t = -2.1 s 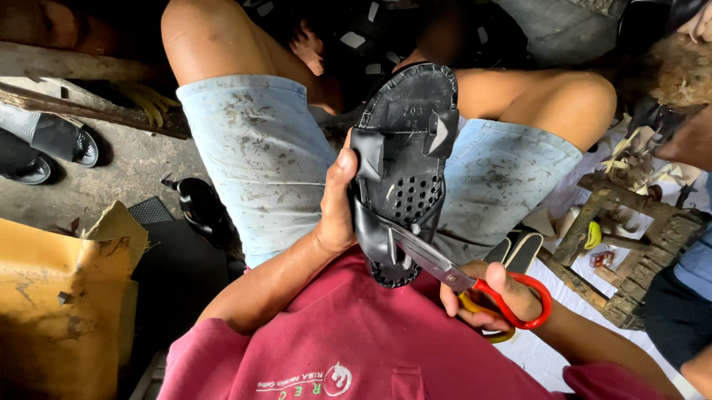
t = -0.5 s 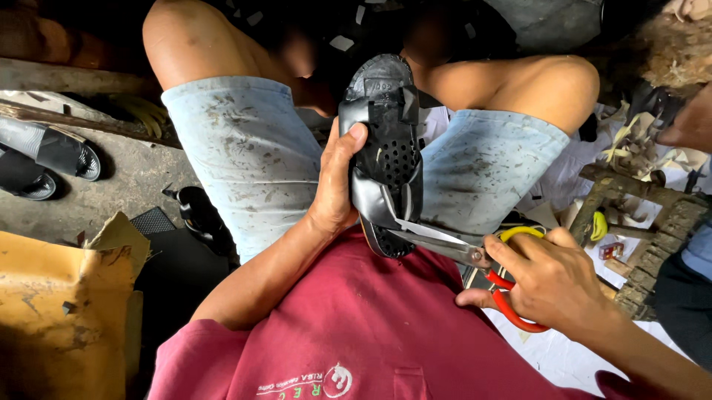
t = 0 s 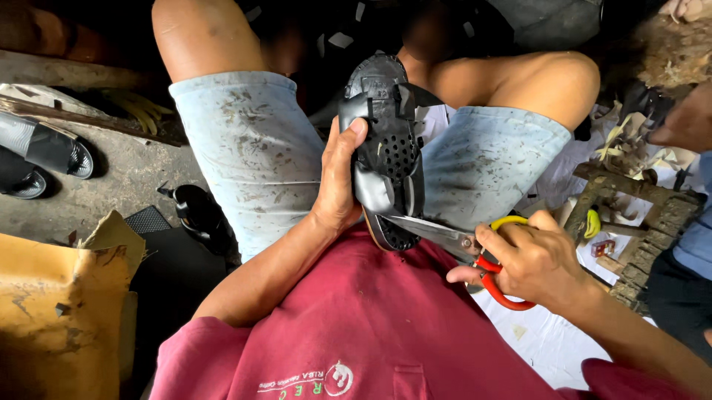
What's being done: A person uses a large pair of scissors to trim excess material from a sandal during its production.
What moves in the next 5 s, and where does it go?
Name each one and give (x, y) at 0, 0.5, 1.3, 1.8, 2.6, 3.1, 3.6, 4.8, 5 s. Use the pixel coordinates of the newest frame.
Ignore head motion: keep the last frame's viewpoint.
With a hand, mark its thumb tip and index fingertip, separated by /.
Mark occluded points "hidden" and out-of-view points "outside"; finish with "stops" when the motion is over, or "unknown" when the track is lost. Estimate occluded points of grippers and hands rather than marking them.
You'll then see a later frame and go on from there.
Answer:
black sandal with perforated sole: (385, 152) (401, 147) (397, 212) (409, 212) (376, 187) (378, 186) (376, 186) (387, 179) (385, 189)
large scissors with red and yellow handles: (471, 244) (502, 251) (463, 205) (483, 225) (517, 246) (517, 243) (513, 241) (497, 245) (499, 245)
small grey strap offcut: hidden hidden hidden (439, 201) (441, 202) (439, 203) (436, 205) (426, 209) (426, 234)
left hand: (359, 124)/(365, 121) (384, 96)/(392, 87) (450, 197)/(456, 192) (448, 177)/(436, 181) (426, 194)/(431, 205) (422, 193)/(433, 206) (421, 197)/(426, 209) (406, 217)/(419, 214) (406, 240)/(416, 238)
right hand: (444, 276)/(489, 235) (473, 272)/(497, 238) (447, 215)/(467, 192) (461, 241)/(473, 213) (563, 255)/(504, 272) (547, 267)/(495, 252) (539, 261)/(499, 259) (510, 271)/(492, 266) (514, 265)/(490, 265)

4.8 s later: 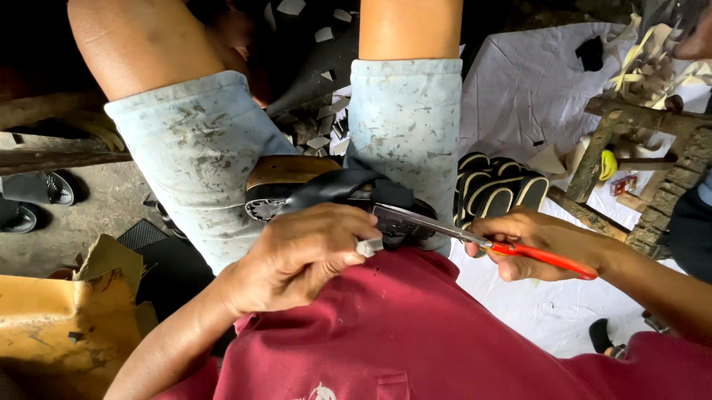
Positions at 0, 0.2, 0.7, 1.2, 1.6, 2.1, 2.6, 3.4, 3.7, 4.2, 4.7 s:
black sandal with perforated sole: (337, 197) (338, 207) (338, 207) (385, 187) (318, 212) (317, 192) (311, 194) (307, 185) (314, 183) (305, 194) (299, 195)
large scissors with red and yellow handles: (481, 241) (484, 240) (475, 250) (505, 226) (444, 200) (435, 179) (428, 171) (432, 169) (436, 170) (494, 193) (460, 194)
small grey strap offcut: (369, 247) (378, 269) (356, 107) hidden hidden hidden hidden hidden hidden hidden hidden
long grey strap offcut: hidden hidden hidden hidden hidden (366, 202) (350, 202) (345, 186) (351, 189) (353, 201) (346, 211)
left hand: (346, 261)/(361, 254) (351, 285)/(369, 273) (371, 124)/(344, 134) (356, 139)/(405, 165) (339, 264)/(339, 253) (355, 228)/(354, 206) (353, 229)/(349, 210) (347, 246)/(355, 231) (338, 210)/(344, 215) (341, 227)/(355, 210) (338, 232)/(362, 206)
right hand: (494, 275)/(478, 262) (497, 269)/(478, 258) (503, 308)/(463, 263) (509, 265)/(465, 229) (413, 252)/(427, 208) (411, 198)/(424, 214) (404, 196)/(405, 184) (419, 184)/(417, 191) (422, 204)/(413, 186) (499, 257)/(496, 171) (473, 248)/(462, 165)

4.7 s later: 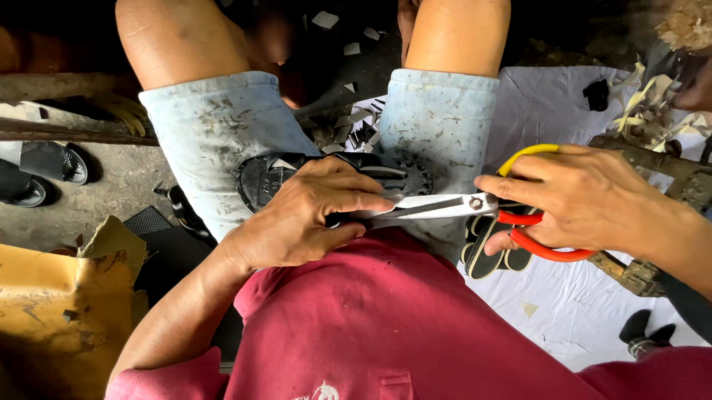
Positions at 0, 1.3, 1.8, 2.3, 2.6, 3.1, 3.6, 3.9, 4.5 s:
black sandal with perforated sole: (334, 187) (334, 187) (332, 189) (334, 188) (348, 192) (354, 220) (348, 215) (397, 189) (399, 186)
large scissors with red and yellow handles: (481, 204) (468, 206) (470, 207) (461, 208) (487, 191) (461, 206) (494, 213) (502, 259) (501, 224)
long grey strap offcut: (376, 207) (378, 205) (376, 205) (381, 191) (276, 38) hidden hidden hidden hidden
left hand: (364, 227)/(392, 203) (362, 232)/(395, 199) (359, 230)/(392, 201) (354, 234)/(390, 194) (354, 158)/(358, 118) (379, 261)/(389, 199) (373, 233)/(391, 191) (418, 206)/(425, 125) (418, 213)/(428, 128)
right hand: (490, 257)/(485, 178) (471, 254)/(484, 177) (479, 261)/(478, 180) (460, 238)/(488, 187) (463, 227)/(483, 181) (434, 222)/(461, 189) (479, 242)/(473, 210) (583, 285)/(471, 271) (558, 235)/(480, 252)

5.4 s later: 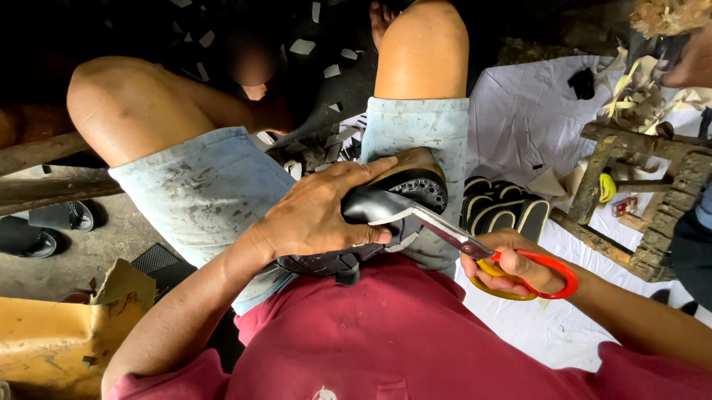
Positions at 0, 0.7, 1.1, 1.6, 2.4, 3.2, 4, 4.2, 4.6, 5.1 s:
black sandal with perforated sole: (367, 216) (361, 270) (362, 275) (369, 274) (357, 267) (347, 234) (343, 231) (338, 227) (335, 226) (328, 232)
large scissors with red and yellow handles: (476, 249) (495, 266) (500, 260) (482, 255) (492, 257) (437, 223) (436, 216) (435, 216) (435, 218) (407, 200)
wide grey strap offcut: hidden hidden hidden hidden hidden hidden (373, 241) (378, 245) (388, 245) (382, 248)
left hand: (388, 238)/(394, 160) (369, 292)/(379, 202) (374, 293)/(381, 202) (376, 294)/(386, 203) (369, 284)/(383, 195) (359, 267)/(381, 234) (357, 216)/(356, 217) (368, 240)/(370, 235) (371, 254)/(378, 241) (361, 255)/(375, 236)
right hand: (509, 256)/(474, 280) (477, 323)/(510, 255) (480, 304)/(525, 242) (466, 280)/(517, 239) (473, 278)/(519, 236) (419, 242)/(418, 210) (419, 231)/(415, 210) (418, 230)/(414, 208) (419, 231)/(417, 208) (377, 235)/(403, 185)

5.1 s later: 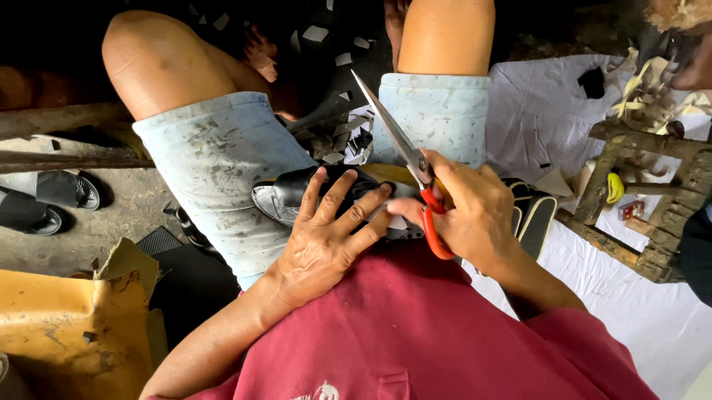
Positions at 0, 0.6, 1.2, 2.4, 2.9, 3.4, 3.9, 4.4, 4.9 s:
large scissors with red and yellow handles: (423, 176) (414, 169) (503, 271) (469, 245) (472, 244) (469, 244) (472, 253) (446, 245) (443, 241)
wide grey strap offcut: (397, 221) (377, 215) (383, 222) (371, 226) (370, 229) (369, 234) (364, 235) (361, 235) (354, 243)
left hand: (377, 228)/(390, 210) (374, 224)/(383, 214) (368, 228)/(385, 225) (359, 231)/(372, 236) (367, 239)/(374, 241) (350, 247)/(368, 237) (347, 246)/(363, 236) (345, 251)/(361, 239) (343, 248)/(354, 249)
right hand: (391, 210)/(420, 160) (396, 197)/(416, 163) (546, 299)/(502, 299) (487, 266)/(473, 269) (482, 270)/(475, 267) (476, 275)/(468, 261) (483, 279)/(467, 271) (465, 255)/(452, 273) (465, 255)/(451, 274)

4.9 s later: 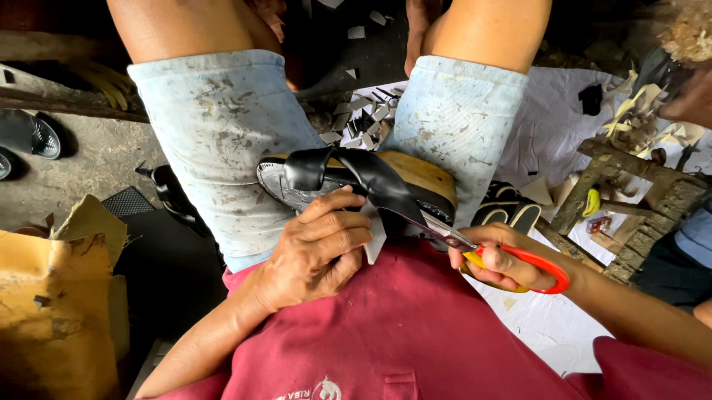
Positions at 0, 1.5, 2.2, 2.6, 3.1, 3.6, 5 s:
black sandal with perforated sole: (356, 186) (361, 186) (354, 189) (352, 187) (353, 189) (362, 194) (374, 95)
large scissors with red and yellow handles: (458, 241) (469, 248) (475, 241) (470, 243) (467, 248) (488, 191) (437, 227)
wide grey strap offcut: (374, 234) (397, 221) (354, 231) (354, 228) (333, 242) (286, 89) hidden
left hand: (362, 239)/(372, 240) (401, 221)/(348, 239) (358, 207)/(348, 225) (360, 203)/(346, 224) (342, 215)/(321, 235) (322, 178)/(308, 136) (321, 17)/(391, 26)
right hand: (485, 260)/(459, 275) (504, 269)/(463, 278) (496, 284)/(478, 258) (489, 283)/(464, 254) (463, 269)/(462, 257) (460, 211)/(465, 209) (492, 230)/(426, 260)

